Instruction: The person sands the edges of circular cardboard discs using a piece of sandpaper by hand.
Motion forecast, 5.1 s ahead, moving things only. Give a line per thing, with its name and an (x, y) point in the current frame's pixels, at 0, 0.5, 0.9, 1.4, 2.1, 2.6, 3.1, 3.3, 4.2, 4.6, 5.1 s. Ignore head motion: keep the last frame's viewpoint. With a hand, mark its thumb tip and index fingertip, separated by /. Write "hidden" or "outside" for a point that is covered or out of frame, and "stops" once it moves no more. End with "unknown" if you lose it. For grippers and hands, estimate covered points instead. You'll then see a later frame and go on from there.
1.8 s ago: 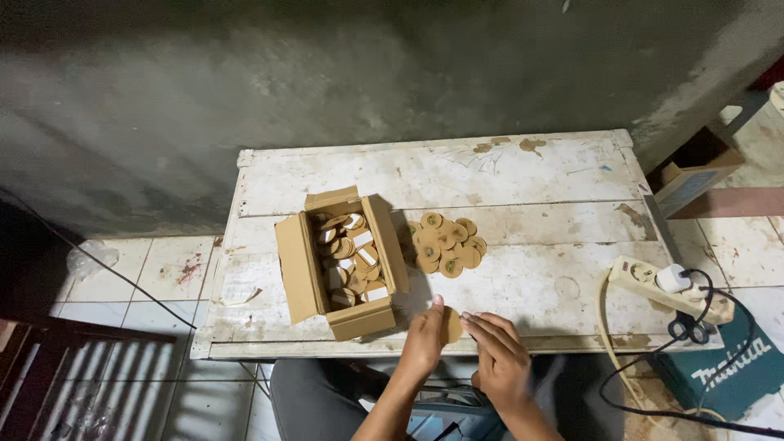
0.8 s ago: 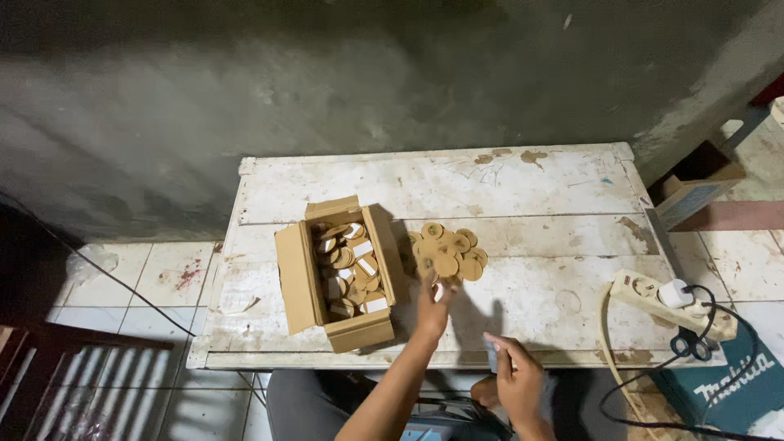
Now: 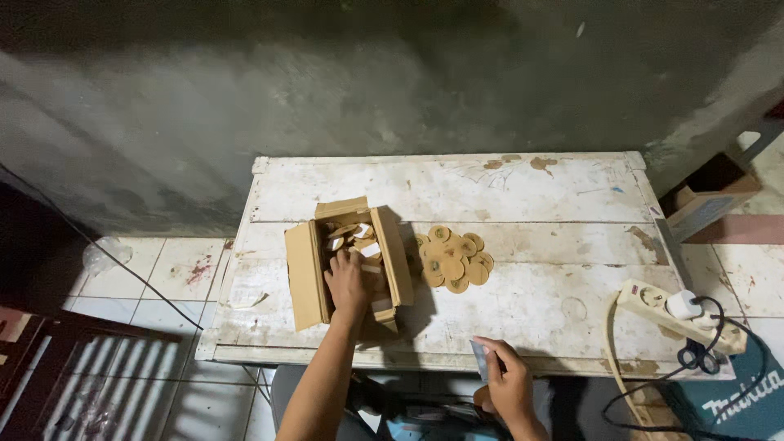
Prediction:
brown cardboard disc: hidden (352, 261) (378, 293) (391, 306) (433, 336) (433, 327) (435, 327) (435, 328) (439, 330) (447, 327) (448, 329)
small gray piece of sandpaper: (480, 359) (482, 357) (488, 352) (474, 354) (453, 332) (436, 345) (445, 343) (445, 341) (454, 341) stops
left hand: (367, 281)/(355, 254) (354, 261)/(356, 255) (383, 296)/(388, 291) (393, 302)/(385, 291) (428, 322)/(436, 318) (423, 310)/(431, 314) (430, 310)/(435, 317) (432, 312)/(438, 317) (436, 314)/(441, 319) (437, 310)/(445, 316) (439, 313)/(446, 316)
right hand: (489, 350)/(474, 340) (491, 348)/(486, 328) (489, 358)/(478, 348) (473, 346)/(471, 345) (471, 338)/(447, 316) (446, 352)/(426, 340) (463, 400)/(443, 332) (462, 376)/(440, 337) (461, 397)/(446, 340) (460, 349)/(438, 339) (465, 351)/(441, 343)

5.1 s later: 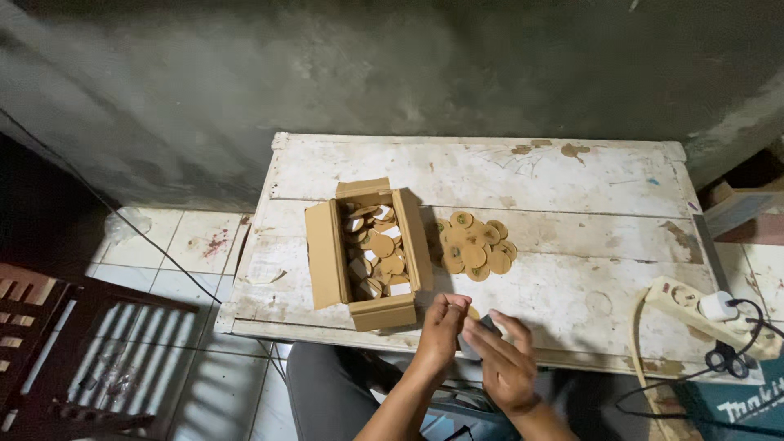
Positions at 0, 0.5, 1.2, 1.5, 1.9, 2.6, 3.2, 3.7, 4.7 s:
small gray piece of sandpaper: (480, 333) (484, 332) (490, 332) (490, 331) (492, 319) (488, 323) (499, 315) (503, 324) (505, 320)
left hand: (460, 303)/(467, 305) (466, 302)/(470, 309) (468, 296)/(475, 302) (468, 294)/(476, 300) (470, 289)/(474, 298) (464, 292)/(467, 294) (473, 292)/(473, 296) (482, 291)/(486, 302) (470, 297)/(476, 307)
right hand: (489, 343)/(465, 334) (498, 340)/(476, 329) (495, 349)/(474, 334) (490, 401)/(475, 333) (505, 320)/(488, 308) (491, 396)/(478, 322) (500, 326)/(495, 315) (492, 398)/(484, 332) (500, 355)/(488, 329)

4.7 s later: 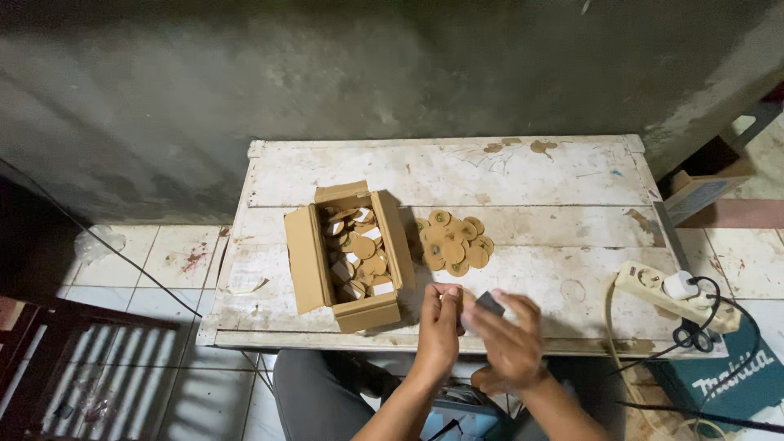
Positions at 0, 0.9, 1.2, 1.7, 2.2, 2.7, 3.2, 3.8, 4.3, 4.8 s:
small gray piece of sandpaper: (484, 307) (489, 302) (490, 309) (489, 309) (488, 306) (488, 306) (489, 302) (501, 293) (492, 316) (496, 300)
right hand: (480, 341)/(468, 317) (478, 320)/(477, 310) (507, 315)/(478, 307) (501, 320)/(477, 310) (486, 342)/(472, 311) (495, 312)/(476, 304) (492, 308)/(471, 301) (505, 302)/(495, 290) (495, 402)/(463, 334) (483, 312)/(477, 307)

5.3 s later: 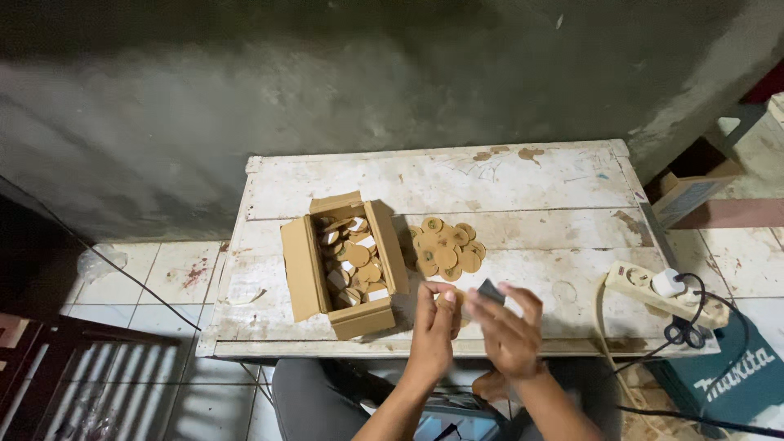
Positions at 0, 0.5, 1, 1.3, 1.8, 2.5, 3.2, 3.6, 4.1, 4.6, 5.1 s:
small gray piece of sandpaper: (489, 295) (483, 310) (487, 309) (492, 301) (486, 295) (479, 304) (481, 313) (482, 311) (487, 304) (505, 296) (492, 299)
right hand: (479, 319)/(469, 303) (472, 348)/(459, 333) (479, 364)/(464, 326) (486, 320)/(471, 311) (473, 328)/(464, 308) (473, 397)/(458, 324) (474, 397)/(458, 329) (468, 336)/(462, 326) (481, 324)/(463, 315) (493, 309)/(484, 300) (476, 322)/(462, 314)

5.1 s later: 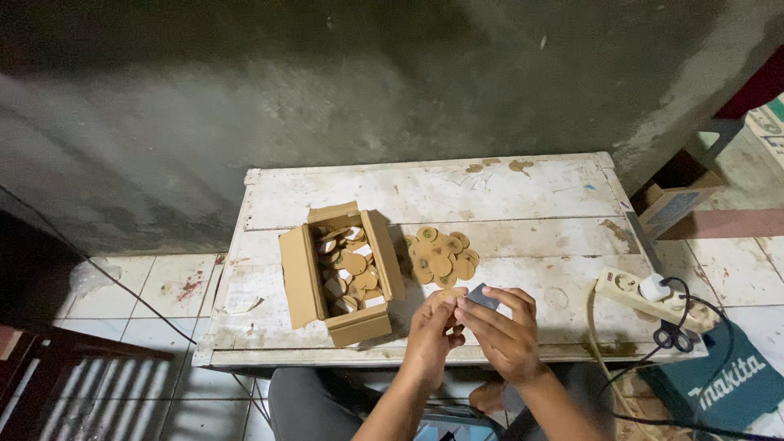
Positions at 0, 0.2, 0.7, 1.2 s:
brown cardboard disc: (448, 300) (441, 306) (446, 314) (452, 322)
small gray piece of sandpaper: (483, 298) (463, 313) (482, 303) (485, 310)
left hand: (449, 297)/(457, 297) (432, 298)/(436, 300) (443, 295)/(444, 304) (457, 305)/(456, 315)
right hand: (469, 320)/(455, 313) (466, 374)/(440, 333) (475, 324)/(462, 316) (485, 339)/(464, 328)

